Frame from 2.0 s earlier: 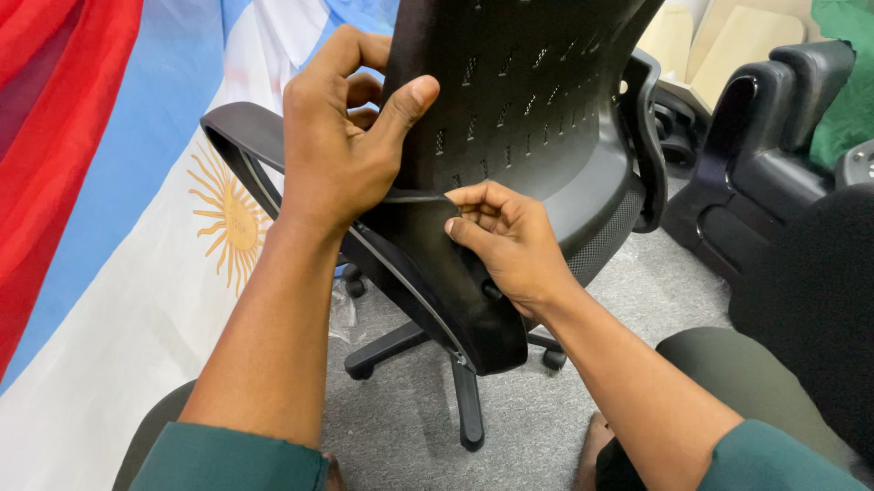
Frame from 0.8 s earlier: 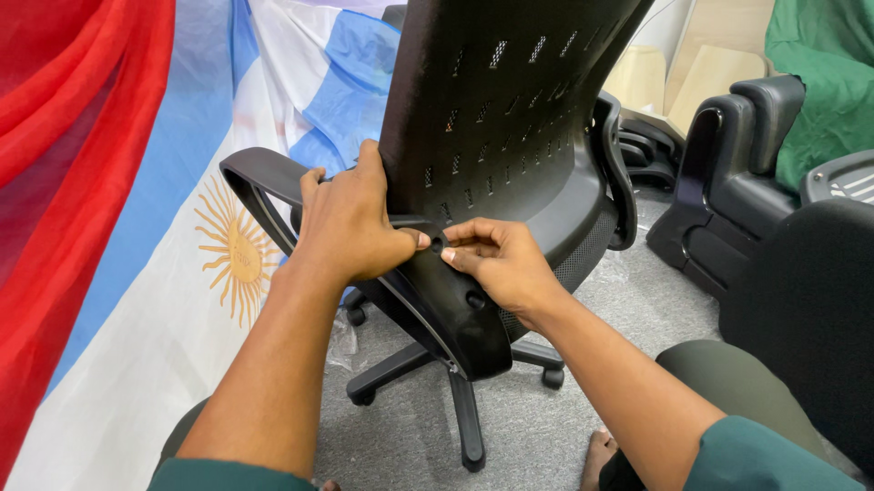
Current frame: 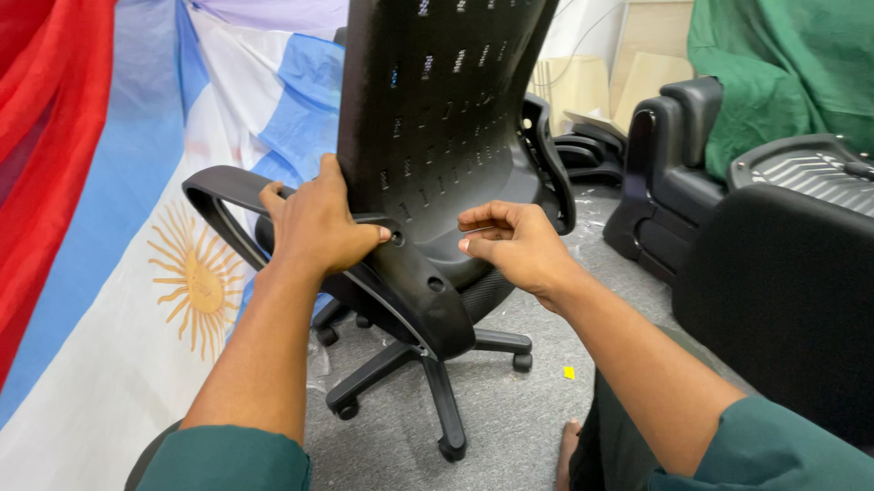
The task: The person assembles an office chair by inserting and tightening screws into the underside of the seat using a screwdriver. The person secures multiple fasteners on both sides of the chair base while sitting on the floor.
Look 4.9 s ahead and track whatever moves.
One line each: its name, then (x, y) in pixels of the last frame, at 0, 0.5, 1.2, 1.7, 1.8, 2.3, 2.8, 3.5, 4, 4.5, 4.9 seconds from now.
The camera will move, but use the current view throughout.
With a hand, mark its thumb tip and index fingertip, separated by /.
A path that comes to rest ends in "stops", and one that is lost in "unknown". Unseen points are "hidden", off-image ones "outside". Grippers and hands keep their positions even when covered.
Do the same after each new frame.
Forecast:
black office chair: (426, 198) (425, 189) (438, 183) (416, 161) (415, 160) (436, 173) (444, 185) (450, 195) stops
black-handled screwdriver: hidden hidden outside outside outside outside (649, 274) (512, 268) (505, 258) (508, 259) (513, 256)
left hand: (386, 237)/(332, 174) (384, 218)/(325, 166) (381, 211)/(327, 156) (365, 190)/(325, 160) (363, 190)/(325, 165) (376, 199)/(325, 142) (404, 228)/(338, 163) (419, 244)/(344, 168) (419, 248)/(341, 170) stops
right hand: (464, 249)/(462, 225) (542, 250)/(539, 232) (734, 363)/(733, 344) outside outside outside/(866, 483) (624, 275)/(635, 257) (520, 287)/(518, 268) (528, 278)/(517, 254) (543, 266)/(539, 255) (553, 276)/(548, 258)

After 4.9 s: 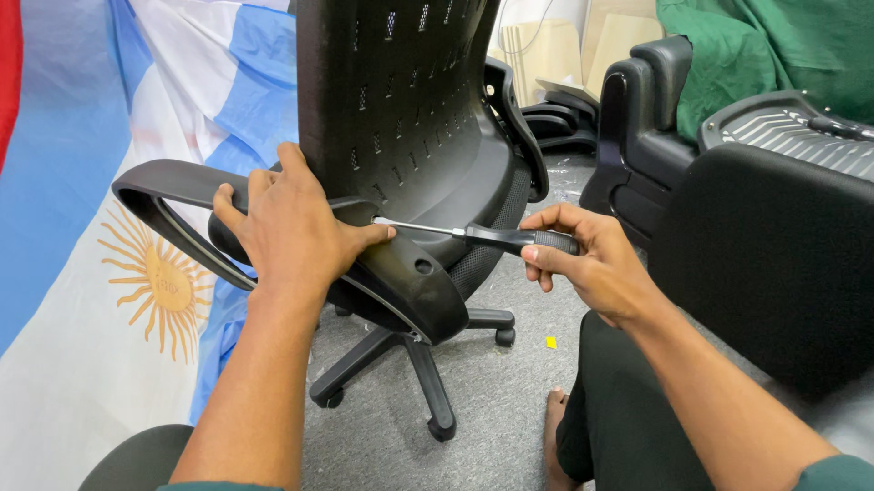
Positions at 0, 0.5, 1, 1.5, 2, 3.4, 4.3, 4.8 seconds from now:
black office chair: (414, 180) (410, 180) (401, 188) (402, 187) (399, 187) (396, 185) (385, 189) (383, 190)
black-handled screwdriver: (481, 236) (479, 231) (464, 237) (460, 238) (459, 245) (454, 241) (409, 254) (407, 259)
left hand: (390, 234)/(294, 160) (389, 236)/(293, 160) (378, 242)/(280, 162) (376, 244)/(277, 163) (374, 244)/(277, 165) (370, 243)/(272, 161) (337, 247)/(253, 167) (334, 249)/(247, 170)
right hand: (525, 254)/(520, 235) (532, 207)/(514, 233) (525, 220)/(522, 231) (518, 217)/(516, 221) (524, 228)/(518, 221) (514, 214)/(516, 220) (448, 261)/(464, 238) (457, 238)/(469, 245)

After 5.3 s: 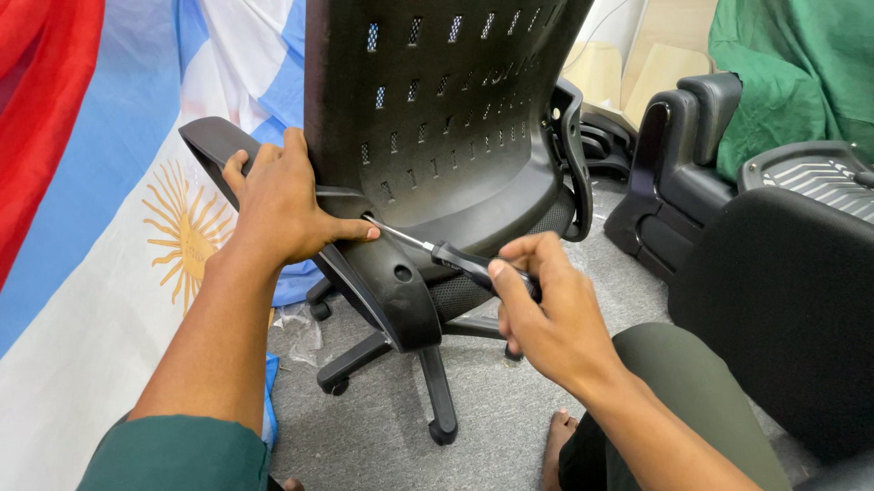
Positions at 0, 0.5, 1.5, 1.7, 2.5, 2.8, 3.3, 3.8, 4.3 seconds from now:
black-handled screwdriver: (451, 256) (450, 261) (446, 256) (450, 270) (442, 270) (440, 284) (442, 269) stops
right hand: (493, 262)/(499, 263) (504, 251)/(484, 286) (465, 276)/(467, 287) (467, 258)/(455, 285) (446, 269)/(461, 270) (448, 274)/(437, 296) (458, 292)/(455, 260) (451, 281)/(446, 256) (442, 276)/(437, 300)

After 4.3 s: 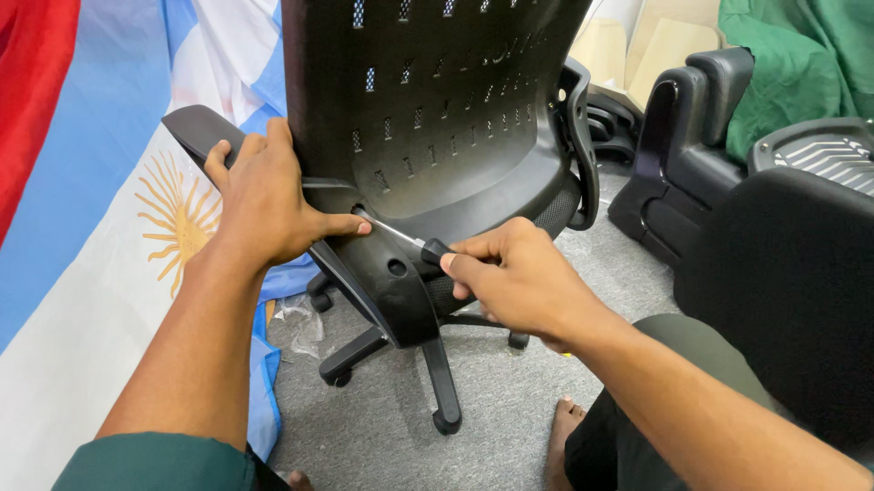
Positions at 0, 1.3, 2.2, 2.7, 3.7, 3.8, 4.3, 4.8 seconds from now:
black office chair: (427, 175) (429, 180) (406, 186) (402, 176) (504, 137) stops
black-handled screwdriver: (440, 254) (432, 278) (532, 263) (607, 266) (846, 442) (855, 460) outside outside
left hand: (366, 233)/(293, 139) (357, 240)/(291, 146) (268, 218)/(229, 183) (431, 223)/(412, 203) (822, 343)/(809, 331) (837, 365)/(819, 347) outside/(852, 386) (857, 391)/(828, 376)
right hand: (443, 261)/(438, 287) (445, 277)/(439, 306) (533, 276)/(533, 281) (616, 277)/(611, 288) (858, 449)/outside (866, 471)/outside outside outside

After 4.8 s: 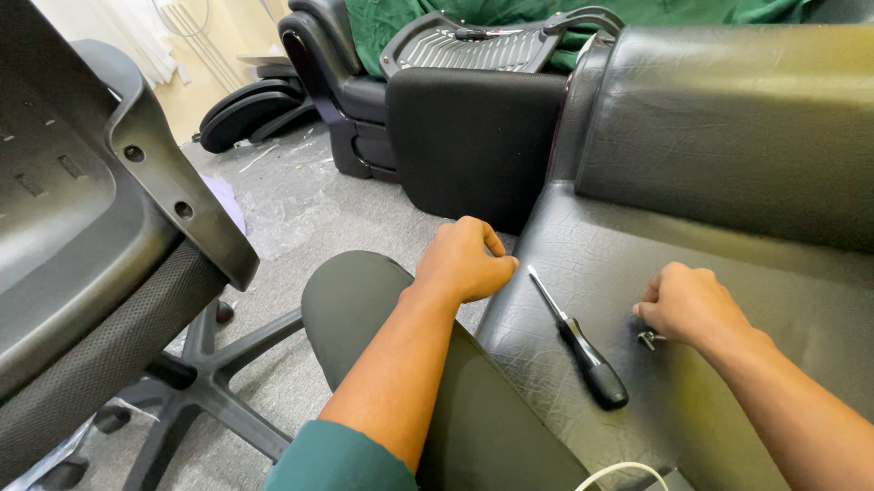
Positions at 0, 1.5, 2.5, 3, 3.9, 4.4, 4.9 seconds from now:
black office chair: (55, 239) outside outside outside outside stops
small metal screw: (649, 337) (356, 227) (249, 255) (233, 257) (119, 190) (127, 176) (135, 173)
left hand: (511, 266)/(498, 262) (193, 252)/(213, 274) (118, 253)/(188, 302) (133, 262)/(200, 296) (153, 290)/(197, 323) (161, 294)/(205, 317) (137, 287)/(205, 305)
right hand: (641, 312)/(651, 309) (407, 222)/(411, 216) (329, 236)/(333, 239) (318, 249)/(318, 239) (230, 181)/(227, 178) (227, 166)/(225, 162) (221, 166)/(228, 162)

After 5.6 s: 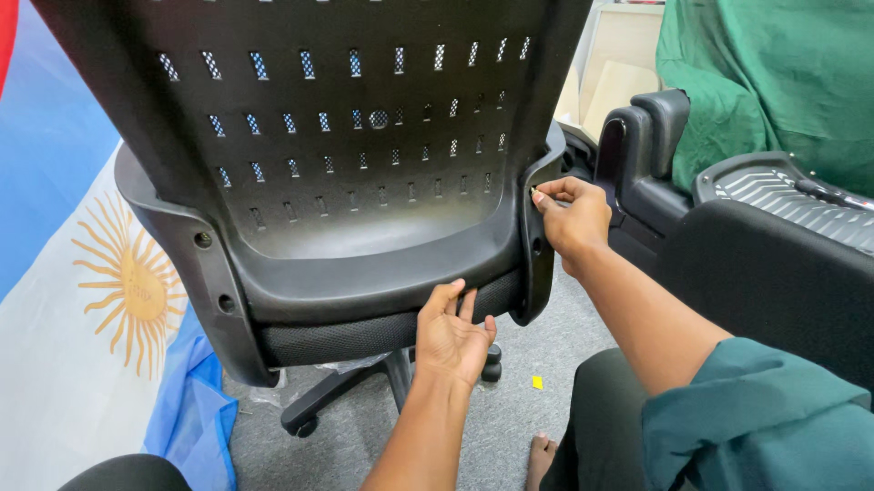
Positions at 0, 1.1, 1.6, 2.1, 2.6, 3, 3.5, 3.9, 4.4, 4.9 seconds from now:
black office chair: (363, 221) (364, 227) (369, 225) (362, 221) (339, 222) (328, 223) (343, 217) (359, 223) (348, 218) (332, 229)
black-handled screwdriver: hidden hidden hidden hidden hidden outside outside outside outside (684, 350)
left hand: (456, 282)/(456, 278) (449, 279)/(454, 281) (453, 283)/(457, 280) (460, 285)/(452, 290) (470, 291)/(438, 277) (471, 298)/(441, 279) (451, 293)/(430, 289) (447, 286)/(426, 291) (453, 288)/(430, 295) (446, 261)/(443, 291)
right hand: (537, 196)/(541, 193) (536, 190)/(566, 180) (546, 191)/(544, 197) (542, 208)/(554, 195) (601, 271)/(605, 258) (674, 347)/(679, 335) outside outside outside (644, 332)/(647, 342)

